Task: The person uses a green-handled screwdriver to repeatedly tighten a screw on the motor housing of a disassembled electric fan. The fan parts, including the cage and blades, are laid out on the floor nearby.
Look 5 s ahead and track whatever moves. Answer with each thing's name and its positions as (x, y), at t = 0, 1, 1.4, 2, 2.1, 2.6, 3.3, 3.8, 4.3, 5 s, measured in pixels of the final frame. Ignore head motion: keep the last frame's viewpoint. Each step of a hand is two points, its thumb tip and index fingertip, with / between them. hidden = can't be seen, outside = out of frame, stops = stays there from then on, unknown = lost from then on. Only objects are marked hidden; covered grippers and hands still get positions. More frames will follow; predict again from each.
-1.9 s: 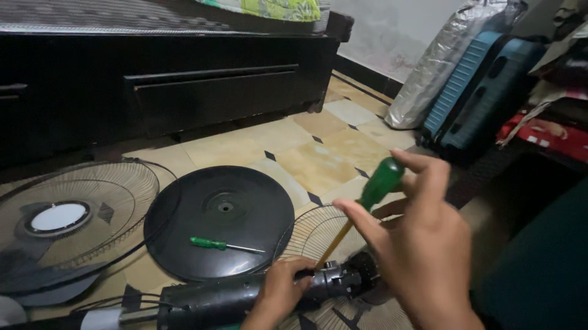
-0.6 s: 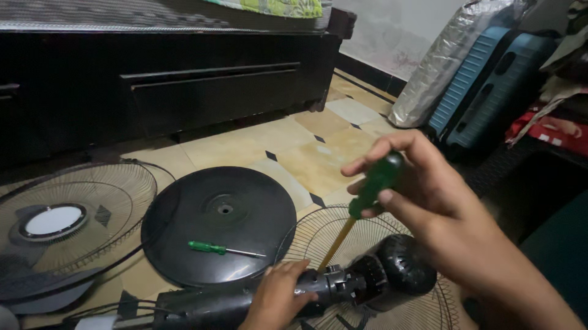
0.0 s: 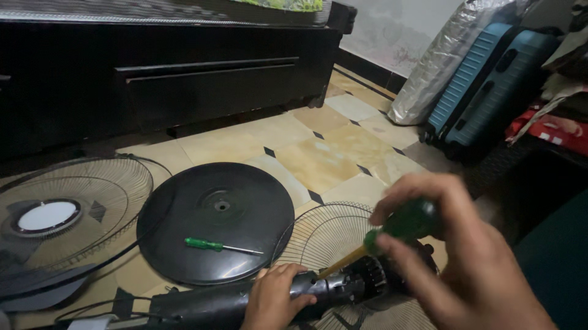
large green-handled screwdriver with yellow shaft: (377, 240) (353, 236) (342, 223) (360, 219) (343, 212) (352, 190) (352, 212) (339, 258) (362, 210) (352, 213)
black fan pole with motor housing: (239, 303) (240, 302) (244, 300) (250, 291) (252, 291) (248, 293) (246, 303) stops
left hand: (315, 303)/(305, 268) (318, 300)/(309, 269) (316, 296)/(310, 263) (324, 268)/(315, 263) (325, 266)/(310, 260) (320, 287)/(315, 254) (314, 279)/(311, 270) (315, 287)/(316, 272) (320, 281)/(311, 267) (311, 275)/(311, 265)
right hand: (384, 243)/(389, 198) (357, 249)/(378, 229) (370, 212)/(335, 216) (346, 200)/(353, 169) (319, 189)/(327, 152) (352, 160)/(351, 122) (348, 191)/(353, 173) (339, 277)/(310, 234) (361, 185)/(386, 155) (348, 201)/(348, 191)

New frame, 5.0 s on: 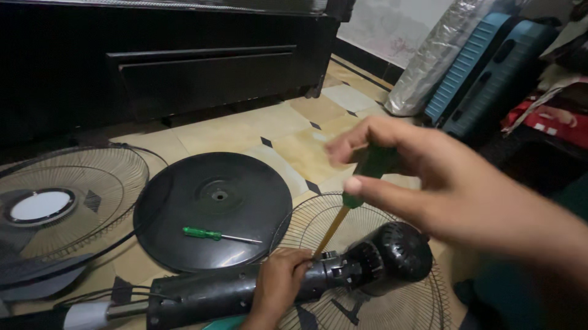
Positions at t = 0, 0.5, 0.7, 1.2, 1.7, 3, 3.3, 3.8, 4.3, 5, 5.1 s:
large green-handled screwdriver with yellow shaft: (353, 197) (334, 207) (338, 195) (358, 203) (363, 191) (439, 202) (414, 217) (349, 208) (317, 222) (413, 206) (410, 207)
left hand: (309, 264)/(308, 254) (314, 268)/(314, 254) (315, 265)/(312, 254) (320, 268)/(309, 259) (314, 265)/(309, 254) (166, 298)/(186, 265) (171, 315)/(183, 268) outside/(170, 266) (168, 310)/(165, 291) (314, 310)/(304, 258) (314, 309)/(302, 256)
right hand: (349, 184)/(348, 175) (328, 201)/(321, 155) (344, 178)/(331, 137) (344, 168)/(328, 148) (353, 150)/(360, 111) (482, 200)/(502, 179) (460, 201)/(484, 184) (382, 193)/(399, 172) (351, 203)/(363, 179) (449, 187)/(479, 153) (445, 189)/(475, 149)

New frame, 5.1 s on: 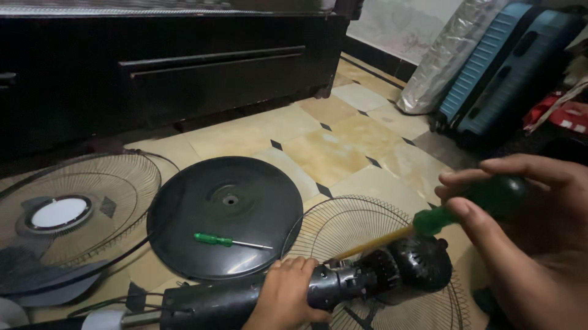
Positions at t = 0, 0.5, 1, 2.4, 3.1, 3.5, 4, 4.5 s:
large green-handled screwdriver with yellow shaft: (424, 223) (401, 225) (412, 235) (383, 245) (356, 231) (348, 214) (363, 210) (350, 237)
left hand: (325, 321)/(313, 267) (326, 323)/(312, 270) (326, 323)/(313, 267) (326, 324)/(311, 267) (329, 279)/(326, 269) stops
right hand: (462, 205)/(493, 163) (428, 210)/(451, 170) (442, 217)/(468, 172) (400, 239)/(412, 189) (371, 242)/(362, 212) (359, 208)/(358, 180) (375, 203)/(401, 186) (348, 226)/(325, 208)

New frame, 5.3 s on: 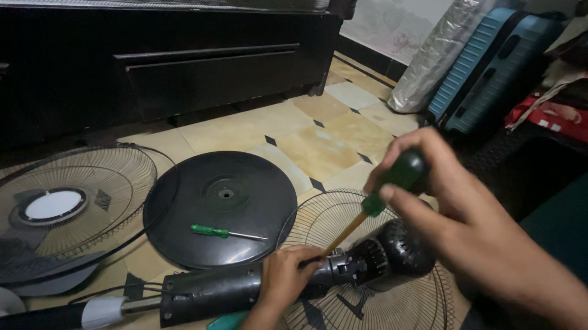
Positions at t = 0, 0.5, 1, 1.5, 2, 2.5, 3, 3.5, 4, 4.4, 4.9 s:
large green-handled screwdriver with yellow shaft: (373, 204) (340, 227) (338, 200) (344, 188) (348, 192) (361, 180) (366, 188) (364, 177) (371, 177) (377, 184) (453, 212)
left hand: (320, 265)/(319, 253) (322, 266)/(318, 253) (323, 268)/(320, 255) (322, 263)/(317, 256) (319, 262)/(316, 252) (319, 261)/(317, 253) (320, 273)/(318, 231) (345, 222)/(340, 213) (354, 224)/(351, 215) (364, 236)/(337, 220) (300, 315)/(296, 255)
right hand: (387, 192)/(382, 172) (351, 152)/(329, 177) (323, 176)/(333, 161) (349, 169)/(350, 128) (350, 167)/(352, 156) (366, 159)/(361, 140) (392, 153)/(379, 119) (386, 142)/(388, 113) (374, 148)/(350, 108) (349, 173)/(349, 160) (474, 174)/(460, 192)

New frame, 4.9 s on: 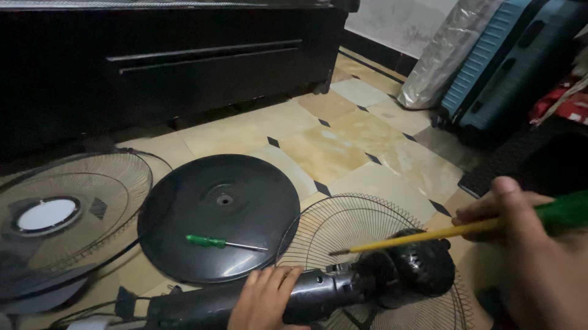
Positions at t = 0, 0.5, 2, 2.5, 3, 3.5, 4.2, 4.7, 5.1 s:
large green-handled screwdriver with yellow shaft: (478, 226) (478, 250) (433, 245) (502, 311) outside (386, 276) (394, 283) (370, 260) (391, 258)
black fan pole with motor housing: (239, 303) (236, 305) (237, 308) (234, 311) (237, 312) (237, 310) (236, 327) (238, 325) (240, 323)
left hand: outside/(298, 266) outside/(297, 266) outside/(299, 262) outside/(280, 266) outside/(282, 267) outside/(284, 264) (344, 305)/(347, 293) (349, 296)/(342, 284) (345, 304)/(341, 293)
right hand: (504, 181)/(486, 202) (476, 212)/(470, 225) (421, 260)/(404, 255) (500, 311)/(483, 302) outside (361, 300)/(359, 296) (370, 298)/(341, 236) (338, 216)/(381, 213) (375, 273)/(370, 238)

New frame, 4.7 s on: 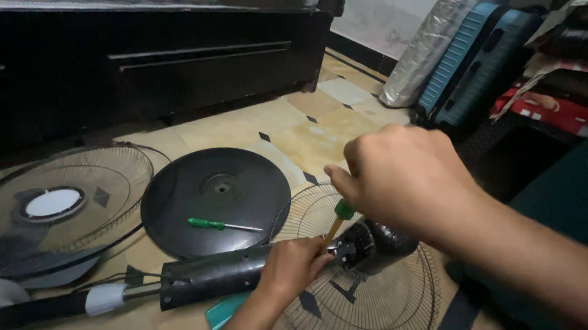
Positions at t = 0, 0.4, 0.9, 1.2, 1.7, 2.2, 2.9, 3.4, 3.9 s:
large green-handled screwdriver with yellow shaft: (345, 209) (360, 203) (344, 205) (363, 196) (347, 212) (409, 234) (405, 258) (371, 261) (366, 258)
left hand: (332, 255)/(326, 247) (328, 263)/(325, 255) (327, 262)/(324, 243) (329, 261)/(325, 248) (320, 268)/(322, 253) (299, 290)/(297, 231) (292, 293)/(290, 238) (290, 294)/(290, 237) (296, 292)/(291, 236)
right hand: (321, 175)/(355, 175) (348, 214)/(346, 191) (362, 200)/(351, 191) (359, 192)/(350, 166) (334, 211)/(333, 184) (422, 229)/(421, 217) (427, 269)/(420, 253) (373, 280)/(375, 269) (352, 264)/(362, 263)

